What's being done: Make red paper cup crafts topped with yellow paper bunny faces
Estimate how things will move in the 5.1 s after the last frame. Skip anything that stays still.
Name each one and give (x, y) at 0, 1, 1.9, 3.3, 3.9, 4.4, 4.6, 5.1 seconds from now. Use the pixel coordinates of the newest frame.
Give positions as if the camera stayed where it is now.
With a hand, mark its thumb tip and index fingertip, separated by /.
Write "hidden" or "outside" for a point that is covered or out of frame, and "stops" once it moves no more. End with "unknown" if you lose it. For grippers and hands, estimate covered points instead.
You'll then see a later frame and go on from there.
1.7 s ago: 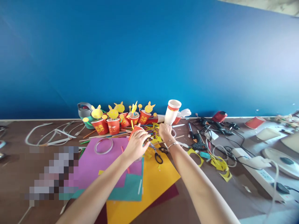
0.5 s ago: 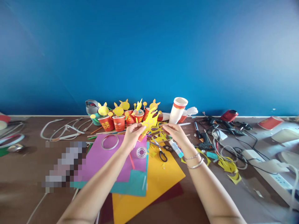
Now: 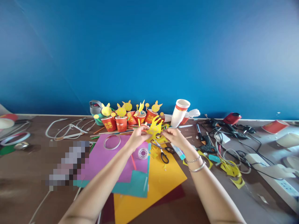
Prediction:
yellow paper scrap with cut-outs: (156, 127) (157, 141) (158, 137) (152, 134) (153, 136) (151, 136) stops
black-handled scissors: (163, 152) (165, 150) (171, 130) (158, 152) (160, 150) stops
left hand: (154, 134)/(151, 132) (155, 147)/(154, 145) (153, 142)/(153, 140) (146, 138)/(145, 141) stops

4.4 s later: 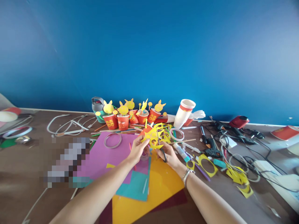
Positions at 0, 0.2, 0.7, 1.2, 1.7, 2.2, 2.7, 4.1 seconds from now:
yellow paper scrap with cut-outs: (154, 136) (153, 136) (152, 136) (152, 136) (150, 137) (151, 135) (147, 138) hidden
left hand: (151, 139)/(149, 142) (151, 139)/(148, 142) (150, 139)/(148, 141) (150, 139)/(148, 140) (148, 138)/(144, 136) (147, 141)/(147, 141) (151, 140)/(151, 147) unknown

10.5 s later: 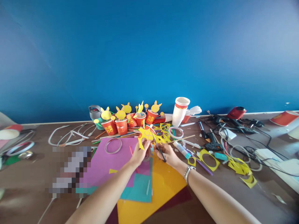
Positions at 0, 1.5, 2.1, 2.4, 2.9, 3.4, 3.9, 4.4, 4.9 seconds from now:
right hand: (153, 153)/(155, 152) (153, 152)/(155, 150) (153, 153)/(153, 139) (152, 154)/(153, 141) stops

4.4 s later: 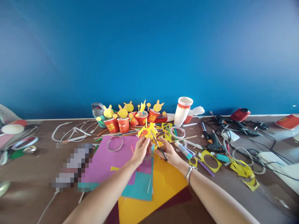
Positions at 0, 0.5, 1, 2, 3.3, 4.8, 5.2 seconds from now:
yellow paper scrap with cut-outs: (149, 131) (150, 132) (150, 132) (153, 133) (156, 135) (157, 138) (157, 138)

